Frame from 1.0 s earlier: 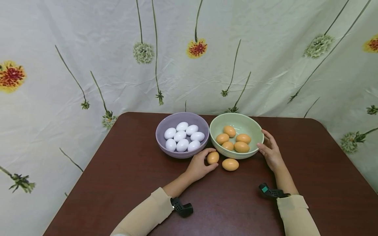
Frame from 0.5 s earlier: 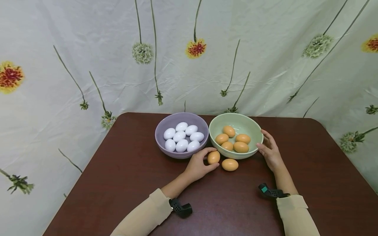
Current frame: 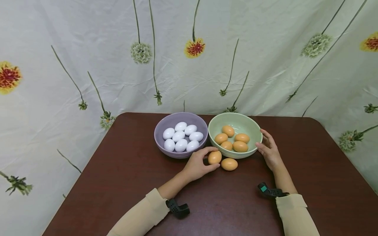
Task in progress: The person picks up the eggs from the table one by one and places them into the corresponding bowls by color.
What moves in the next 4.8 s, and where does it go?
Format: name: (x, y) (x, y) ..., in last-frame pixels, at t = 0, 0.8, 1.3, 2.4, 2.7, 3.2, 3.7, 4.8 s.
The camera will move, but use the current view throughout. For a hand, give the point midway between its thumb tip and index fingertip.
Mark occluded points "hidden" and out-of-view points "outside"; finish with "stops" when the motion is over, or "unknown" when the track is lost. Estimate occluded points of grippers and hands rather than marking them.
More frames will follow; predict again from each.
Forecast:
brown egg: (215, 157) (221, 147) (225, 141) (226, 137) (227, 138) (227, 142) stops
left hand: (211, 157) (217, 147) (221, 142) (222, 137) (221, 139) (221, 143) (221, 144) (226, 135)

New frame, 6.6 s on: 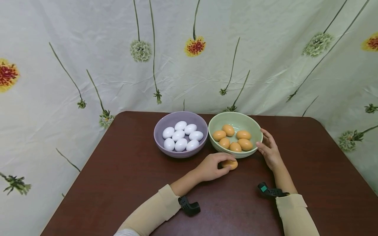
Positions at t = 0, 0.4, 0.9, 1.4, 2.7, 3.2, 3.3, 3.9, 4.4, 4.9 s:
brown egg: (230, 164) (230, 165) (232, 168) (230, 169) (230, 166) (236, 161) (236, 160) (234, 139) (235, 135) (234, 135)
left hand: (226, 164) (226, 167) (227, 169) (224, 170) (224, 168) (230, 163) (230, 161) (228, 141) (230, 136) (228, 136)

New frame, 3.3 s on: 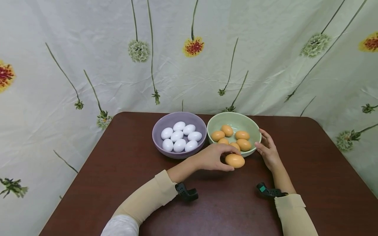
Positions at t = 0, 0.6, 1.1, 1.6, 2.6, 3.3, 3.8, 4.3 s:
brown egg: (234, 161) (232, 139) (234, 135) (233, 136) (232, 140) (233, 138) stops
left hand: (229, 162) (227, 141) (228, 136) (227, 136) (225, 140) (227, 135) (226, 129) (207, 129)

